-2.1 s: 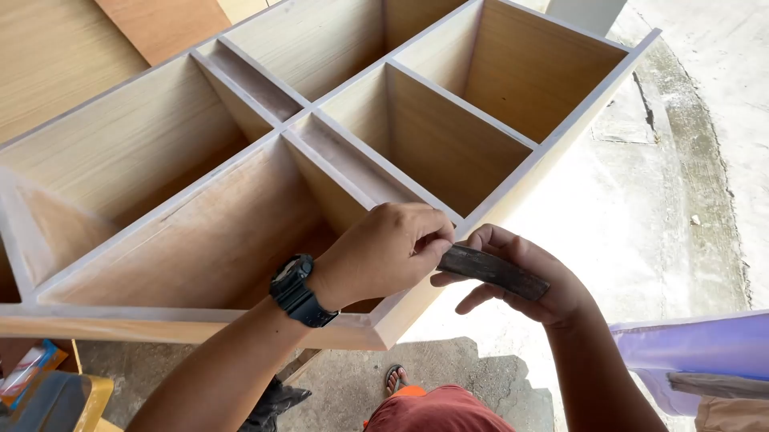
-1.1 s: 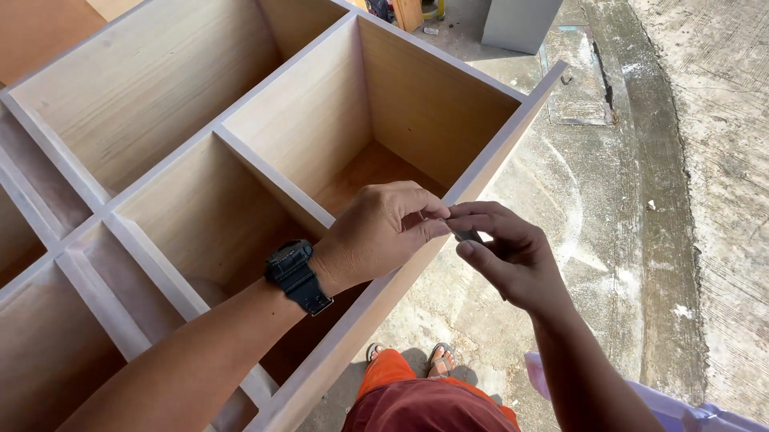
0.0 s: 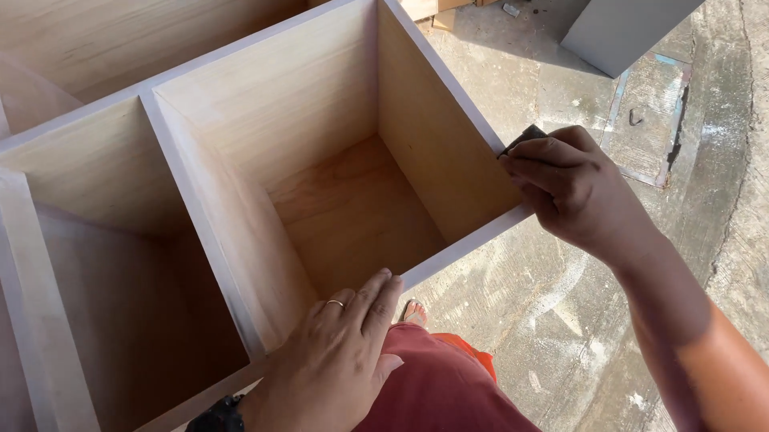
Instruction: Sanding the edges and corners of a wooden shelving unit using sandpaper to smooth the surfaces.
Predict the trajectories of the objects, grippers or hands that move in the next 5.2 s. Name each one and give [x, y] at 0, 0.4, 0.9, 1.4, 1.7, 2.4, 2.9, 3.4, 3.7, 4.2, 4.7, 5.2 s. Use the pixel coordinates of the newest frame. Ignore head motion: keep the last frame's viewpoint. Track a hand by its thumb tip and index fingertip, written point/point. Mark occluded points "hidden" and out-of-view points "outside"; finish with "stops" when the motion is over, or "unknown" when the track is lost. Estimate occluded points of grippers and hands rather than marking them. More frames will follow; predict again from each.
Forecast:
folded dark sandpaper: [527, 139] [532, 153] [514, 140] [524, 158] [523, 157] [525, 153] hidden hidden hidden hidden [527, 161] [515, 152]
left hand: [399, 358]/[397, 280] [428, 271]/[407, 245] [432, 272]/[409, 245] [417, 267]/[406, 246] [413, 265]/[402, 244] [425, 271]/[404, 246] [318, 362]/[327, 328] [268, 373]/[294, 340] [271, 370]/[297, 342] [272, 372]/[297, 344] [271, 372]/[300, 339] [289, 366]/[301, 337]
right hand: [513, 176]/[505, 165] [525, 181]/[508, 171] [503, 169]/[494, 155] [513, 181]/[502, 173] [509, 179]/[499, 169] [508, 171]/[496, 168] [497, 168]/[491, 167] [520, 174]/[520, 183] [506, 174]/[500, 180] [512, 170]/[496, 154] [503, 176]/[486, 165] [488, 171]/[478, 165]

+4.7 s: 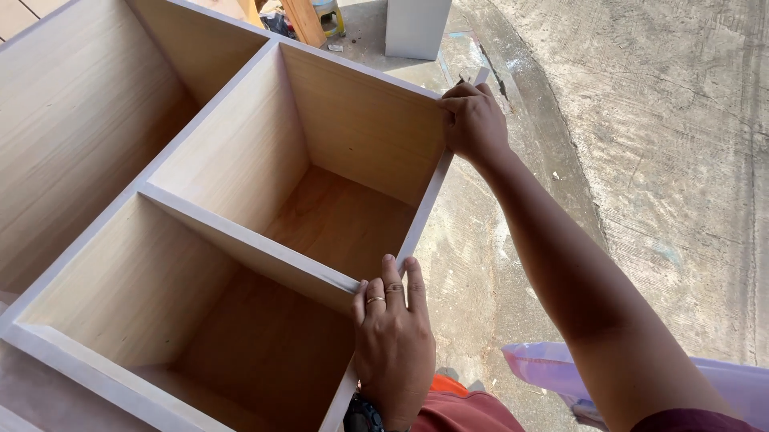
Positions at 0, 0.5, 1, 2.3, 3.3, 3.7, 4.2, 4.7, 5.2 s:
folded dark sandpaper: [459, 86] [448, 86] [454, 84] [439, 81] [437, 76] [439, 80] [455, 82] stops
left hand: [402, 302]/[408, 261] [410, 291]/[407, 261] [406, 295]/[410, 260] [415, 287]/[413, 260] [422, 283]/[413, 258] [424, 282]/[414, 258] [427, 281]/[416, 256] [430, 277]/[417, 254] [434, 277]/[417, 254]
right hand: [450, 105]/[434, 107] [438, 108]/[428, 111] [449, 106]/[436, 105] [447, 99]/[436, 106] [448, 97]/[433, 103] [449, 98]/[440, 107] [454, 100]/[446, 106] stops

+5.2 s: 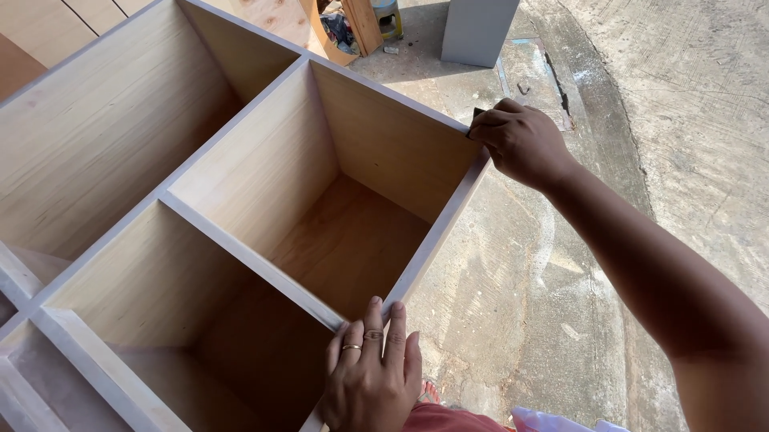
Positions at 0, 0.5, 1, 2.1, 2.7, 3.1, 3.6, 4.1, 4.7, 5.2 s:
folded dark sandpaper: [477, 115] [486, 116] [478, 112] [490, 123] [488, 117] [486, 121] [481, 118] [472, 113] [460, 105] [458, 102]

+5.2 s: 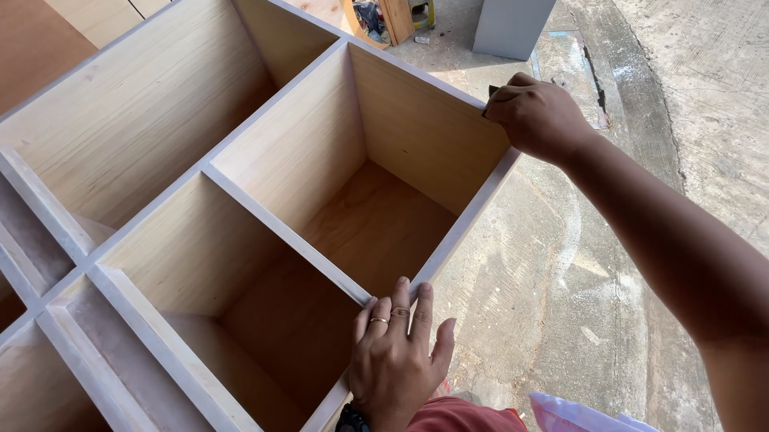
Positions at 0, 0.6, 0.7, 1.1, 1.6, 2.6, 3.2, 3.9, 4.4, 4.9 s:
folded dark sandpaper: [493, 92] [500, 96] [520, 102] [520, 100] [528, 98] [533, 106] [534, 101] [528, 98] [540, 99] [542, 115]
right hand: [512, 113]/[499, 126] [513, 114]/[504, 127] [520, 124]/[517, 130] [512, 120]/[508, 125] [528, 125]/[524, 129] [538, 125]/[523, 129] [539, 124]/[521, 123] [537, 125]/[528, 129] [532, 124]/[523, 126] [538, 131]/[519, 132]

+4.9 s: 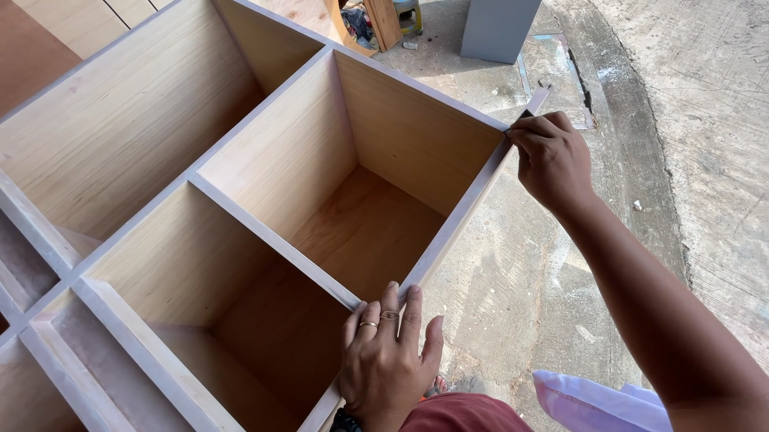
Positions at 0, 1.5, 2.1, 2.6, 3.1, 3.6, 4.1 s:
folded dark sandpaper: [525, 116] [503, 105] [500, 102] [503, 107] [499, 106] [493, 98] [502, 108]
right hand: [522, 131]/[504, 133] [510, 125]/[501, 135] [502, 124]/[494, 130] [504, 125]/[492, 129] [500, 128]/[491, 131] [496, 121]/[484, 127] [501, 133]/[495, 136]

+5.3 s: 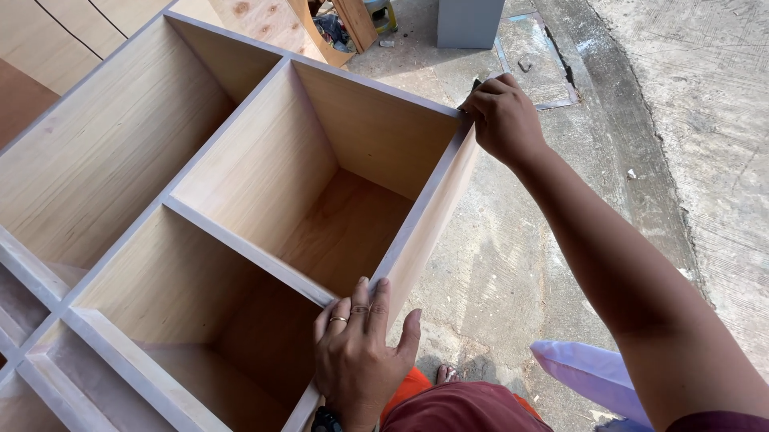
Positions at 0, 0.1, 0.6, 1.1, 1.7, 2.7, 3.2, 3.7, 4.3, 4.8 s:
folded dark sandpaper: [476, 86] [475, 97] [480, 98] [448, 150] [405, 228] [388, 264] [391, 253] [403, 235] [405, 225] [406, 218]
left hand: [415, 309]/[384, 281] [416, 310]/[385, 281] [416, 310]/[384, 281] [410, 347]/[379, 314] outside outside outside outside outside [369, 390]/[354, 371]
right hand: [477, 112]/[465, 119] [474, 119]/[464, 125] [475, 116]/[467, 122] [441, 173]/[434, 176] [399, 251]/[389, 255] [398, 275]/[379, 279] [389, 281]/[375, 282] [401, 264]/[386, 266] [401, 258]/[383, 258] [412, 232]/[396, 231]

